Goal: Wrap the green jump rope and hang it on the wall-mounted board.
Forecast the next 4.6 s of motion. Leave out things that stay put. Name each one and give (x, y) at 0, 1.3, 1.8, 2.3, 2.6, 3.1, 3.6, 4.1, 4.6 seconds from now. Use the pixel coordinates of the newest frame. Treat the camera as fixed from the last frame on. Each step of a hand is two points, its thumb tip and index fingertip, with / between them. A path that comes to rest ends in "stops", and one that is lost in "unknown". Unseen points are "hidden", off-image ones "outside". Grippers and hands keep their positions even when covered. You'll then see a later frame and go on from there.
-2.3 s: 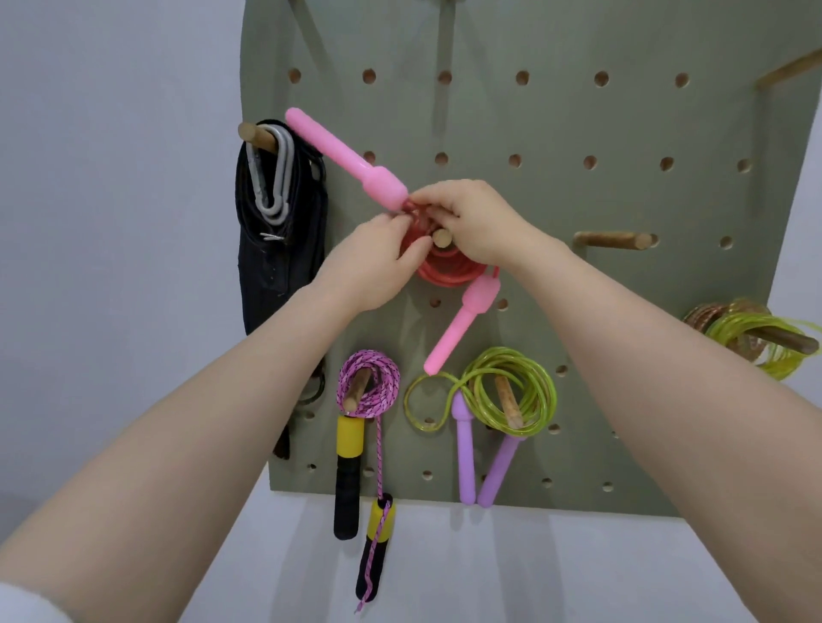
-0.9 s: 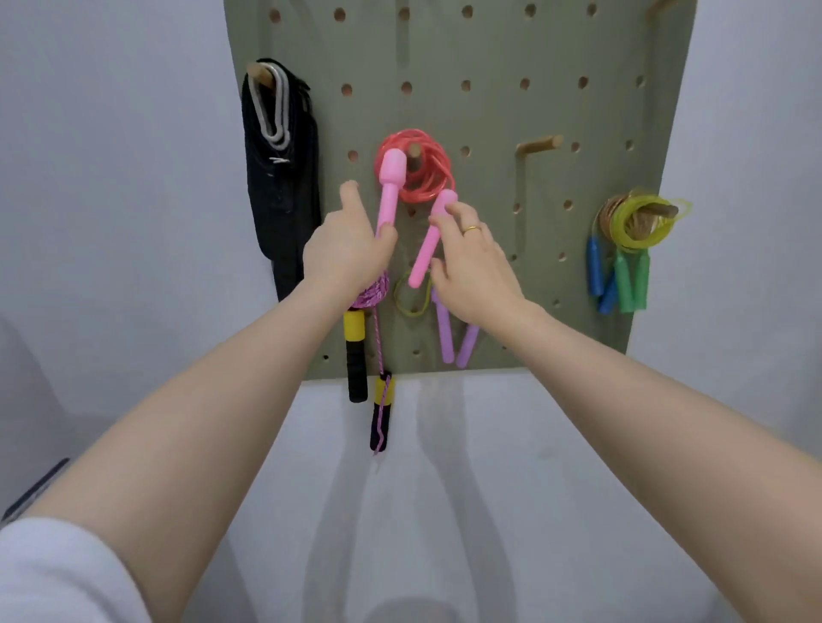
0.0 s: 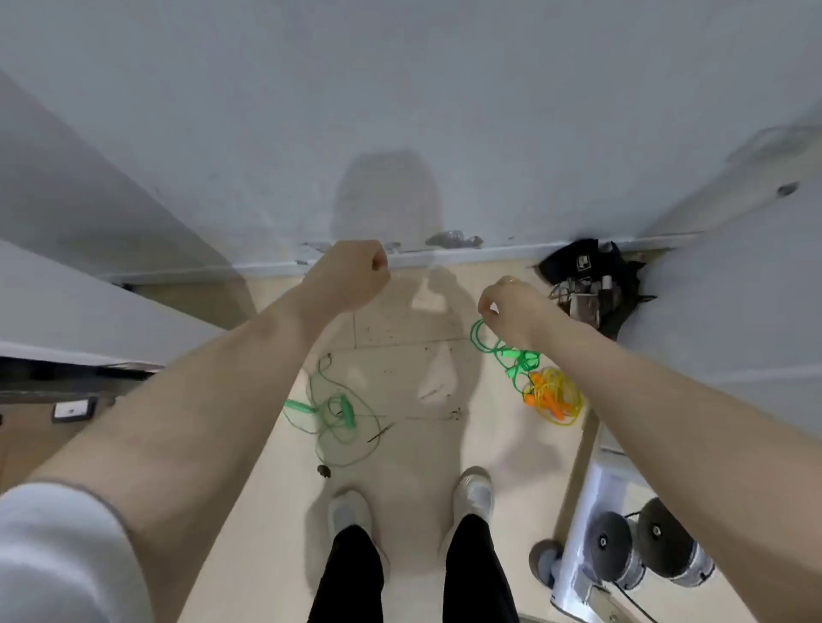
light green jump rope: (337, 414) (336, 417) (307, 373) hidden hidden hidden hidden hidden hidden
left hand: (376, 266)/(380, 272) (311, 412)/(317, 408) (322, 314)/(319, 255) outside unknown
right hand: (490, 313)/(484, 315) (359, 399)/(358, 392) (325, 307)/(314, 299) (284, 203)/(354, 340) unknown

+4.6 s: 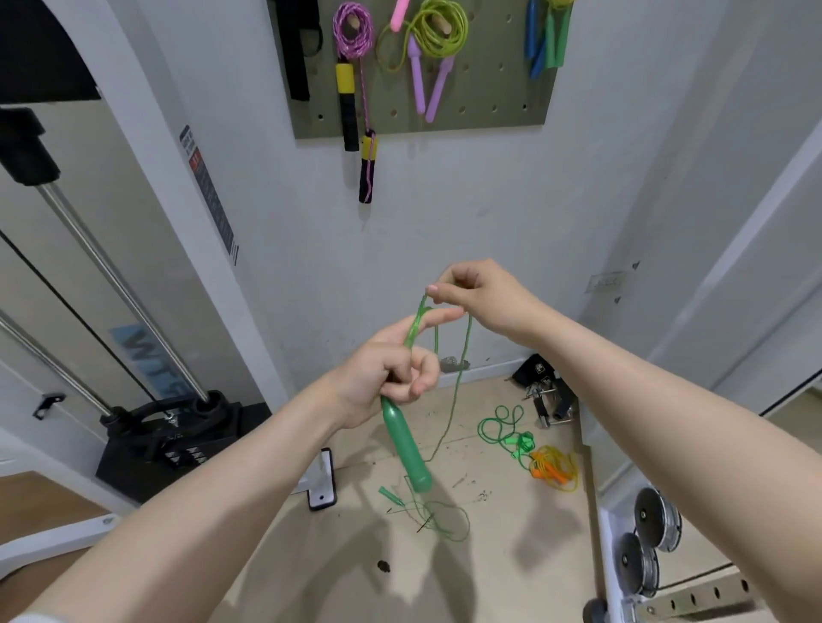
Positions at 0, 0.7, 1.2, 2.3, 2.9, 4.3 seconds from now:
light green jump rope: (405, 385) (346, 385) (383, 351) (319, 363) (325, 371) (309, 378)
left hand: (408, 383)/(465, 323) (346, 322)/(340, 296) (385, 330)/(405, 355) (287, 285)/(365, 293) (321, 299)/(388, 359) (303, 311)/(354, 394)
right hand: (427, 290)/(434, 305) (390, 355)/(389, 366) (402, 304)/(420, 311) (345, 348)/(350, 372) (341, 302)/(354, 311) (312, 335)/(332, 356)

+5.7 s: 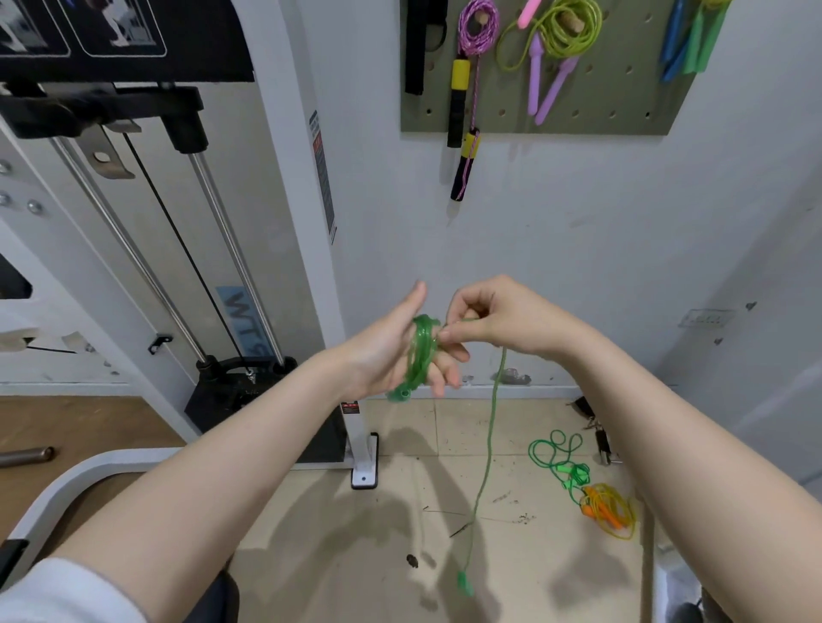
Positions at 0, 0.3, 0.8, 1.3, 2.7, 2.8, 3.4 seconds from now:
light green jump rope: (419, 356) (410, 331) (387, 388) (375, 339) (406, 360) (410, 361) (421, 349)
left hand: (425, 283)/(465, 363) (389, 252)/(438, 304) (395, 320)/(441, 381) (362, 275)/(385, 286) (404, 291)/(395, 352) (416, 288)/(397, 354) (421, 322)/(437, 320)
right hand: (433, 335)/(451, 338) (444, 332)/(459, 368) (408, 321)/(431, 321) (387, 383)/(393, 392) (387, 335)/(377, 318) (396, 333)/(389, 332) (430, 304)/(418, 337)

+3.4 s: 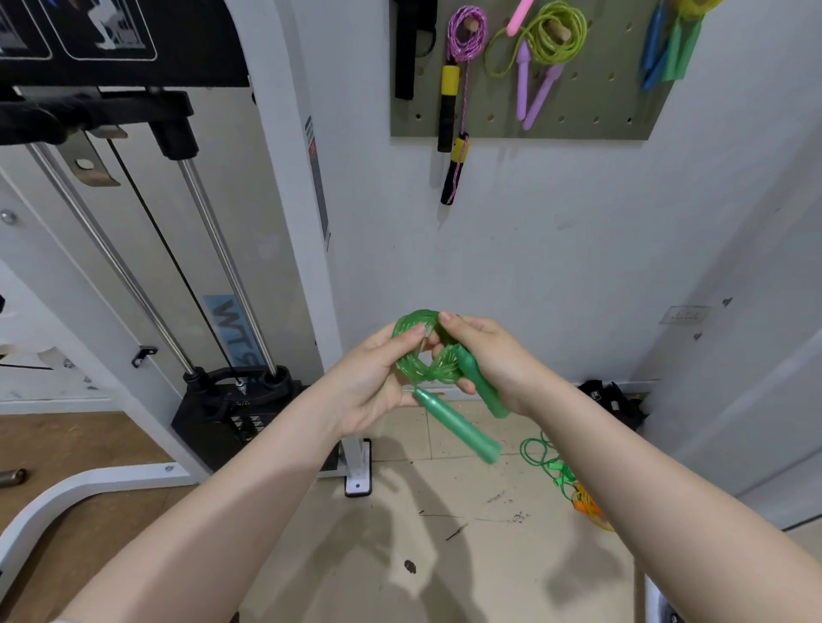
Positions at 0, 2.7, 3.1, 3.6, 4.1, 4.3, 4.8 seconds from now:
light green jump rope: (432, 357) (438, 287) (516, 246) (597, 177) (650, 70) outside outside
left hand: (431, 330)/(445, 327) (428, 278)/(444, 277) (508, 224)/(514, 228) (596, 159)/(588, 163) (650, 46)/(636, 50) outside outside
right hand: (439, 311)/(428, 345) (459, 296)/(471, 263) (531, 297)/(505, 275) (603, 168)/(599, 174) (660, 48)/(649, 49) outside outside

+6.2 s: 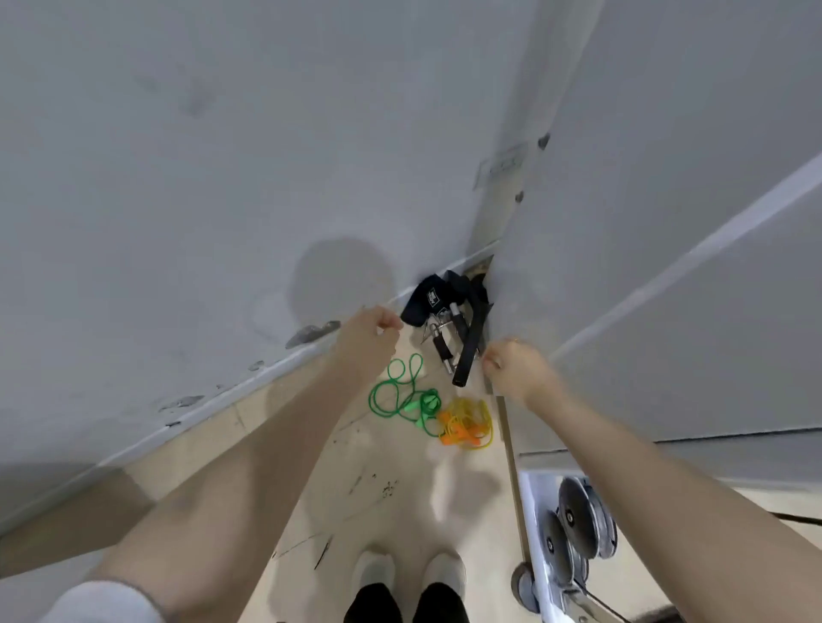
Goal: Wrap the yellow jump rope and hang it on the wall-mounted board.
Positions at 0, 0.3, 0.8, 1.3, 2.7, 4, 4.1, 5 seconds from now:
yellow jump rope with orange handles: (465, 424) (465, 424) (467, 416) (431, 496) hidden hidden hidden hidden
left hand: (387, 327)/(401, 327) (404, 393)/(410, 393) (407, 417)/(412, 417) (400, 457)/(407, 459) unknown
right hand: (492, 360)/(488, 368) (467, 412)/(465, 412) (456, 438)/(457, 420) (434, 467)/(453, 474) unknown

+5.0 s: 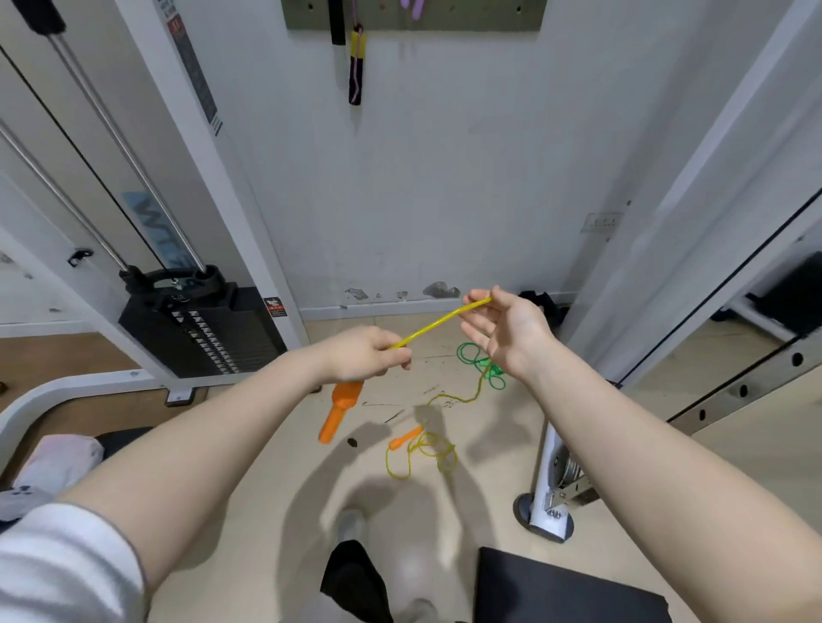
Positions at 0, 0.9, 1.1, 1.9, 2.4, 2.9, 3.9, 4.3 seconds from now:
yellow jump rope with orange handles: (401, 347) (353, 327) (372, 359) (420, 397) (366, 378) (377, 365) (351, 353) (365, 362)
left hand: (410, 352)/(404, 370) (358, 254)/(367, 202) (393, 329)/(393, 255) (454, 318)/(443, 371) (388, 315)/(366, 294) (367, 264)/(399, 331) (348, 269)/(376, 271) (385, 304)/(410, 305)
right hand: (489, 288)/(469, 293) (464, 329)/(474, 353) (433, 369)/(442, 375) (429, 326)/(431, 344) (399, 411)/(406, 406) (406, 311)/(407, 340) (367, 388)/(380, 406) (396, 354)/(395, 355)

